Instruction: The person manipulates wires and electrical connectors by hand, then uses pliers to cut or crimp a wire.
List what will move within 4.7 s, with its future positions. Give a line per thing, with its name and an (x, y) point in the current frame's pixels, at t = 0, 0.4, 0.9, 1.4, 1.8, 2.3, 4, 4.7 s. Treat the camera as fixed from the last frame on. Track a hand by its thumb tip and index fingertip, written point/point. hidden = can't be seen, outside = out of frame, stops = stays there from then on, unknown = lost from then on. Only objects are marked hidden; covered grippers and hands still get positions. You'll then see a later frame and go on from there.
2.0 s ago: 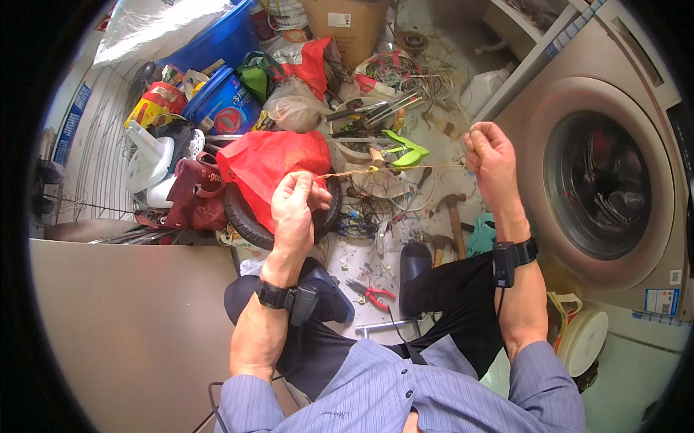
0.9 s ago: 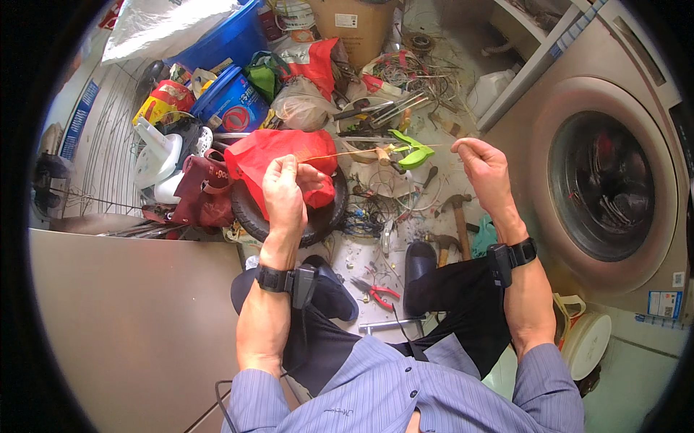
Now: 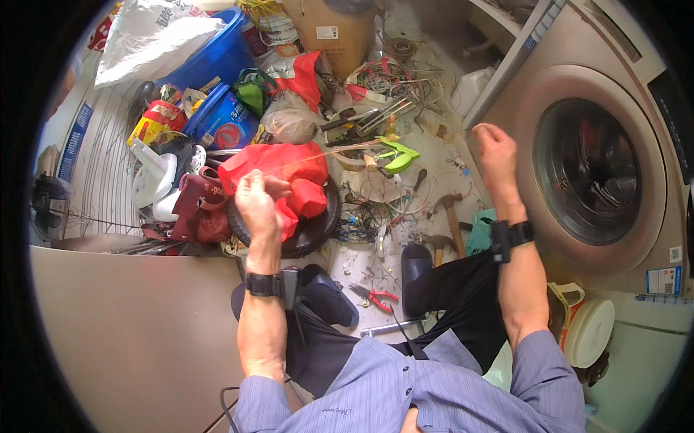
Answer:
thin copper wire with small yellow piece: (363, 146) (366, 158) (362, 164) (362, 206) (384, 170) (370, 185) (369, 206) (383, 186)
left hand: (255, 170)/(265, 174) (253, 173)/(262, 176) (320, 168)/(327, 177) (323, 167)/(340, 168) (379, 211)/(379, 198) (365, 193)/(356, 189) (358, 209)/(357, 204) (361, 220)/(356, 216)
right hand: (474, 133)/(468, 135) (472, 139)/(466, 141) (392, 159)/(385, 162) (364, 194)/(365, 199) (396, 151)/(389, 163) (381, 165)/(372, 175) (377, 211)/(376, 201) (398, 180)/(403, 177)

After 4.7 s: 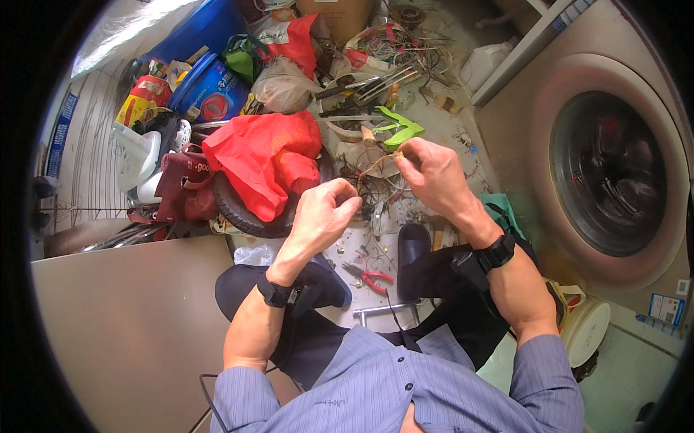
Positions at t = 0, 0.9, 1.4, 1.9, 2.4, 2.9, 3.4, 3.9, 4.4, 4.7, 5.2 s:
thin copper wire with small yellow piece: (382, 165) (370, 176) (374, 165) (378, 169) (383, 165) (369, 178) (373, 183) (370, 178) (371, 181) (373, 182) (369, 174)
left hand: (356, 202)/(350, 196) (343, 188)/(355, 182) (355, 187)/(360, 178) (359, 191)/(361, 182) (353, 194)/(356, 183) (366, 188)/(364, 172) (370, 192)/(368, 179) (368, 186)/(367, 175) (369, 188)/(365, 176) (369, 188)/(368, 177) (354, 184)/(354, 178)
right hand: (400, 159)/(405, 155) (383, 182)/(385, 171) (377, 168)/(375, 165) (376, 179)/(373, 156) (397, 159)/(394, 154) (378, 185)/(371, 168) (375, 190)/(376, 171) (378, 187)/(375, 170) (380, 185)/(381, 180) (386, 180)/(389, 175) (487, 111)/(482, 115)

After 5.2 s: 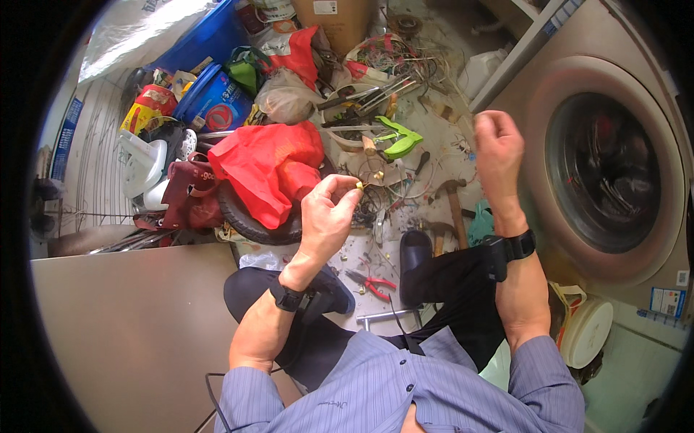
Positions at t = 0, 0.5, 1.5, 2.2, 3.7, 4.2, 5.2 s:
thin copper wire with small yellow piece: (371, 181) (378, 187) (380, 190) (375, 187) (400, 170) (374, 187) (386, 184)
left hand: (357, 191)/(357, 185) (358, 194)/(357, 189) (372, 201)/(374, 193) (366, 195)/(367, 188) (369, 204)/(366, 204) (372, 200)/(372, 200) (362, 195)/(366, 196)
right hand: (483, 118)/(478, 121) (504, 115)/(498, 116) (400, 188)/(402, 189) (397, 165)/(392, 167) (432, 145)/(435, 144) (395, 174)/(397, 170) (403, 185)/(400, 185)

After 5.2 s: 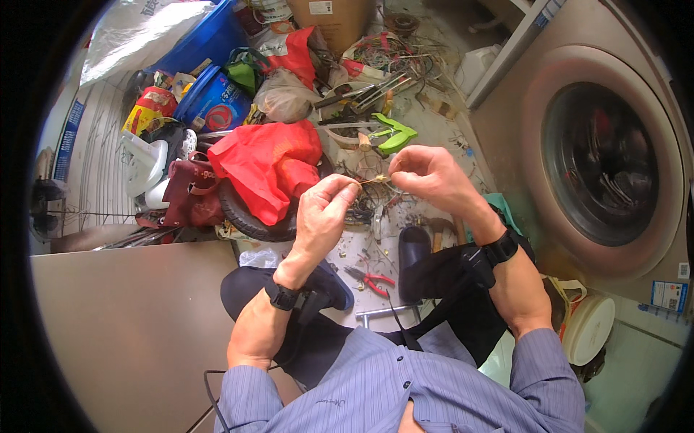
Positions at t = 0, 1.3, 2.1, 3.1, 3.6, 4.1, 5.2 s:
thin copper wire with small yellow piece: (377, 179) (350, 158) (349, 193) (382, 161) (375, 168) (371, 170) (388, 175)
left hand: (354, 189)/(358, 190) (307, 173)/(315, 177) (340, 174)/(348, 177) (352, 183)/(355, 193) (360, 191)/(368, 199) (356, 190)/(361, 200) (359, 194)/(362, 199)
right hand: (394, 178)/(391, 179) (389, 173)/(376, 168) (359, 198)/(355, 183) (412, 140)/(413, 140) (389, 167)/(383, 169) (397, 158)/(398, 148) (420, 143)/(417, 148)

